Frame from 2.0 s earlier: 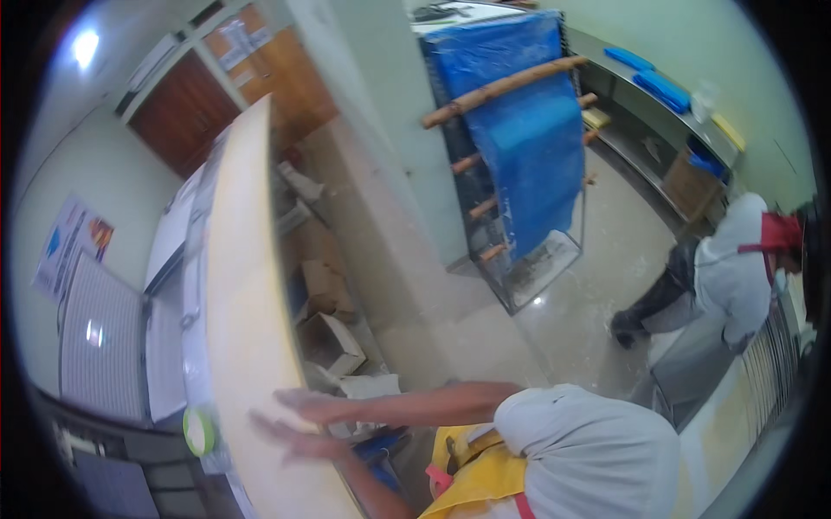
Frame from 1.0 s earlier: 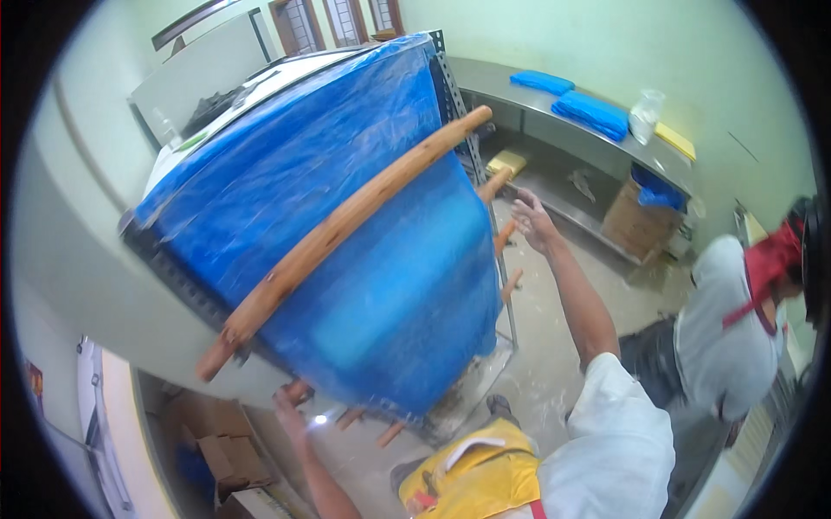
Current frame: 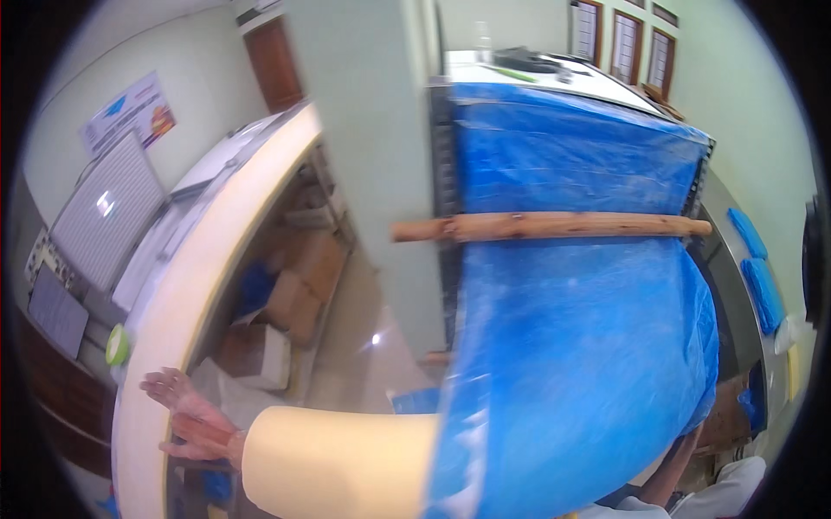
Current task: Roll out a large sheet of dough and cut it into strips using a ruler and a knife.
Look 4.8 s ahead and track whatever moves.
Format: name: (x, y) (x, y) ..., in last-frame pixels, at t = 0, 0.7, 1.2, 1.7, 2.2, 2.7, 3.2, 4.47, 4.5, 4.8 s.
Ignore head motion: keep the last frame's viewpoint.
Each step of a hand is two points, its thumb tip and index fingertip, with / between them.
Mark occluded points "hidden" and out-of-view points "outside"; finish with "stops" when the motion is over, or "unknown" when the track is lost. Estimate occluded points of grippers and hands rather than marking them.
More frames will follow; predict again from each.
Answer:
thick wooden rolling pin: (422, 467) (156, 315) (202, 184) (291, 112) (340, 79) (348, 81) (352, 86) (344, 94) (344, 95) (333, 106)
long yellow dough sheet: (357, 465) (162, 325) (203, 191) (291, 117) (340, 83) (348, 84) (353, 88) (347, 95) (347, 96) (342, 104)
right hand: (712, 363)/(705, 370) (406, 285)/(401, 292) (372, 206)/(368, 209) (409, 155)/(407, 160) (429, 109)/(427, 111) (409, 86)/(409, 87) (405, 79)/(405, 81) (388, 86)/(390, 90) (388, 87)/(390, 91) (381, 97)/(386, 99)

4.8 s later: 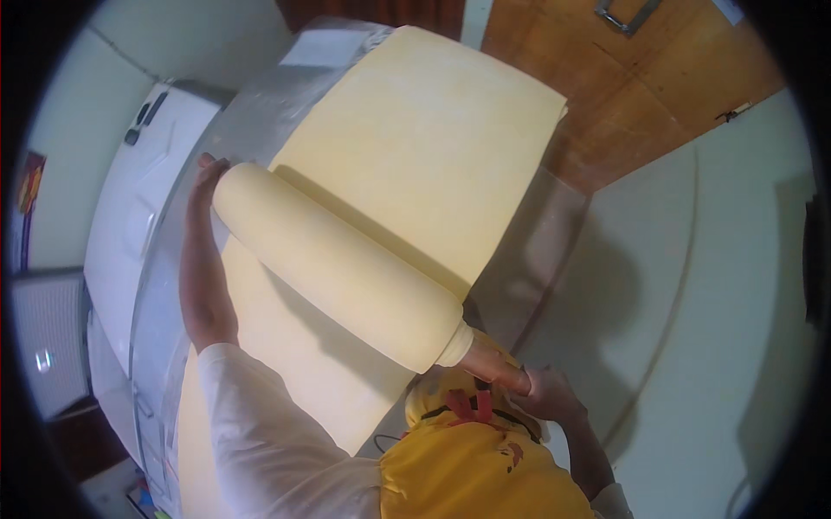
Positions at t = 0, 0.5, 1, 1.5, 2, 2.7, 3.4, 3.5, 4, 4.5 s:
thick wooden rolling pin: (338, 267) (261, 413) outside outside outside outside outside outside outside outside
long yellow dough sheet: (383, 214) (284, 375) outside outside outside outside outside outside outside (199, 461)
left hand: (227, 157)/(221, 157) (161, 295)/(163, 304) (105, 430)/(110, 431) (122, 488)/(121, 477) outside outside outside outside outside outside
right hand: (510, 394)/(523, 379) (399, 509)/(408, 497) outside outside outside outside outside outside stops

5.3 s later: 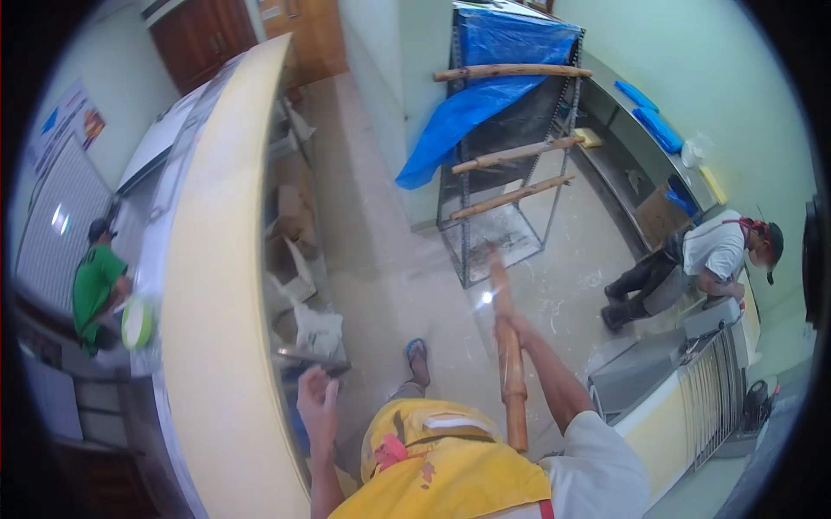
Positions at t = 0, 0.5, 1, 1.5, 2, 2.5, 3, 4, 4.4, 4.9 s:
thick wooden rolling pin: (509, 344) (542, 180) (525, 114) (513, 129) (508, 112) hidden hidden hidden hidden hidden
long yellow dough sheet: (218, 285) (218, 285) (218, 285) (218, 285) (218, 285) (218, 285) outside outside (290, 513) outside
blue plastic cover sheet: (480, 91) (487, 86) (505, 104) (507, 100) (507, 100) hidden hidden hidden hidden hidden
left hand: (337, 378)/(327, 367) (474, 162)/(461, 150) (543, 195)/(539, 180) (411, 236)/(407, 247) (404, 380)/(409, 387) (373, 499)/(351, 488) outside outside outside outside
right hand: (497, 308)/(497, 316) (566, 150)/(556, 157) (549, 89)/(542, 96) (517, 111)/(517, 120) (465, 201)/(466, 196) (381, 517)/outside outside outside outside outside

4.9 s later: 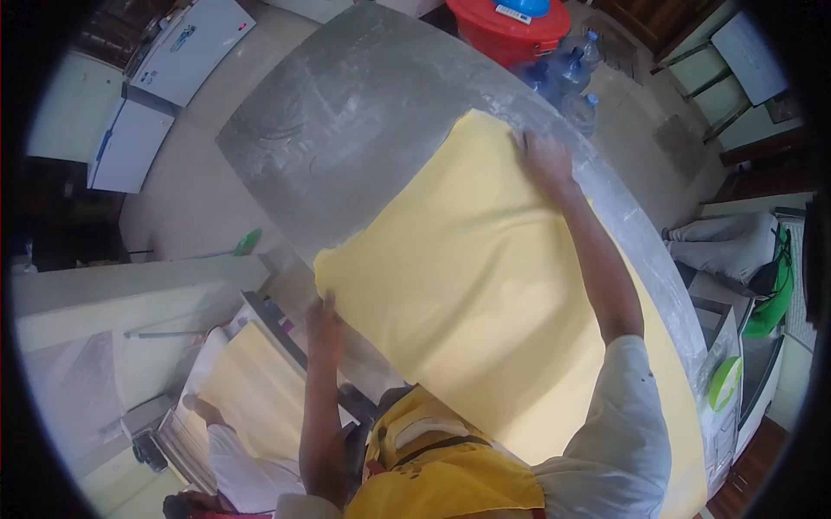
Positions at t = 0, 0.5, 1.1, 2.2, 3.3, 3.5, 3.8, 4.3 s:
long yellow dough sheet: (519, 311) (509, 319) (569, 358) (603, 430) (638, 464) (640, 468) (647, 470) (649, 477)
left hand: (337, 295)/(346, 294) (406, 353)/(410, 343) (447, 383)/(457, 366) (549, 465)/(553, 453) (594, 500)/(596, 490) (601, 501)/(602, 492) (604, 505)/(606, 497) (610, 510)/(609, 503)
right hand: (515, 133)/(530, 141) (593, 205)/(594, 205) (630, 249)/(631, 251) (685, 366)/(684, 361) (698, 415)/(696, 409) (699, 423)/(698, 417) (700, 428)/(700, 423) (701, 436)/(701, 431)

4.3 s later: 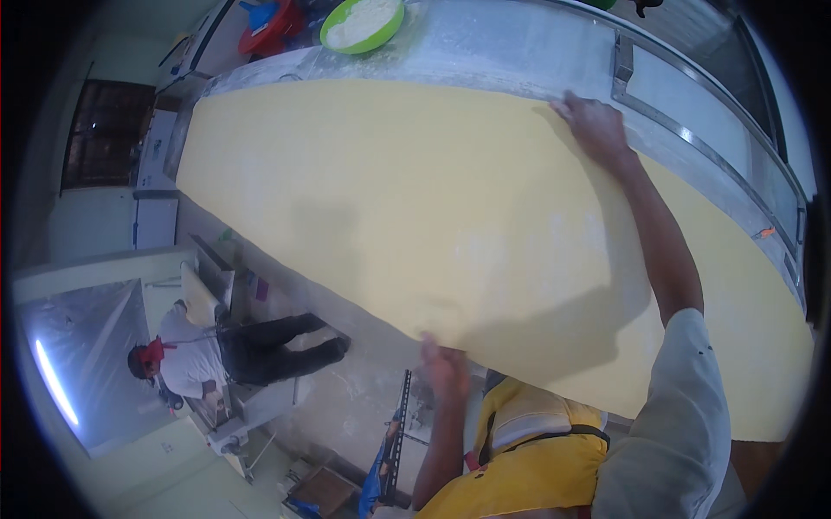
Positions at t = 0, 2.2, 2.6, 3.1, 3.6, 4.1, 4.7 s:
long yellow dough sheet: (454, 227) (678, 327) (709, 341) (718, 365) (744, 371) (751, 381) (766, 387)
left hand: (430, 333)/(442, 323) (634, 420)/(635, 407) (663, 431)/(660, 417) (685, 432)/(686, 420) (701, 443)/(701, 434) (717, 445)/(718, 436) (736, 444)/(732, 438)
right hand: (560, 104)/(571, 106) (750, 225)/(751, 224) (764, 243)/(763, 238) (779, 270)/(777, 261) (791, 285)/(789, 278) (797, 302)/(795, 296) (805, 314)/(804, 307)

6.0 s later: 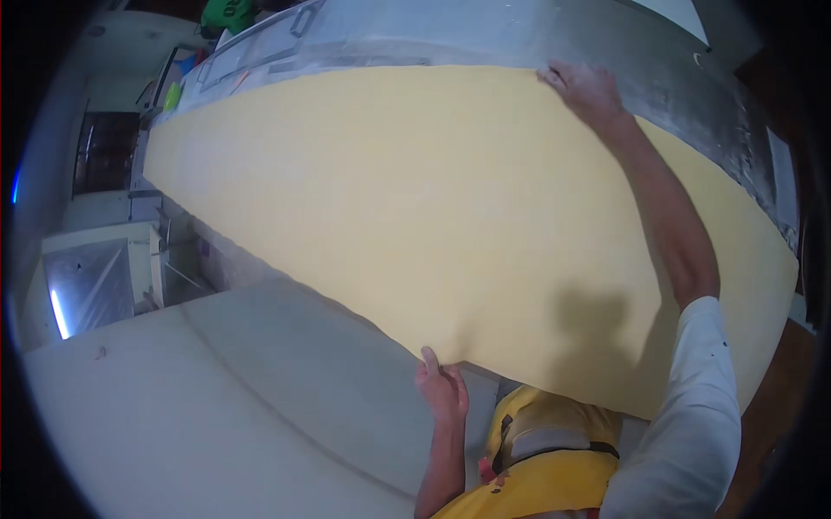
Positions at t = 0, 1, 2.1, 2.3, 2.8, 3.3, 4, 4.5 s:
long yellow dough sheet: (422, 214) (574, 265) (681, 308) (687, 316) (712, 326) (723, 323) (725, 326) (717, 337)
left hand: (424, 345)/(438, 336) (524, 389)/(532, 372) (628, 416)/(631, 400) (634, 420)/(636, 405) (658, 430)/(658, 414) (674, 431)/(674, 418) (699, 431)/(697, 432) (698, 438)/(694, 442)
right hand: (545, 75)/(556, 74) (663, 131)/(662, 124) (748, 205)/(743, 193) (746, 195)/(742, 183) (763, 223)/(761, 214) (772, 225)/(764, 214) (781, 244)/(777, 236) (781, 242)/(778, 233)

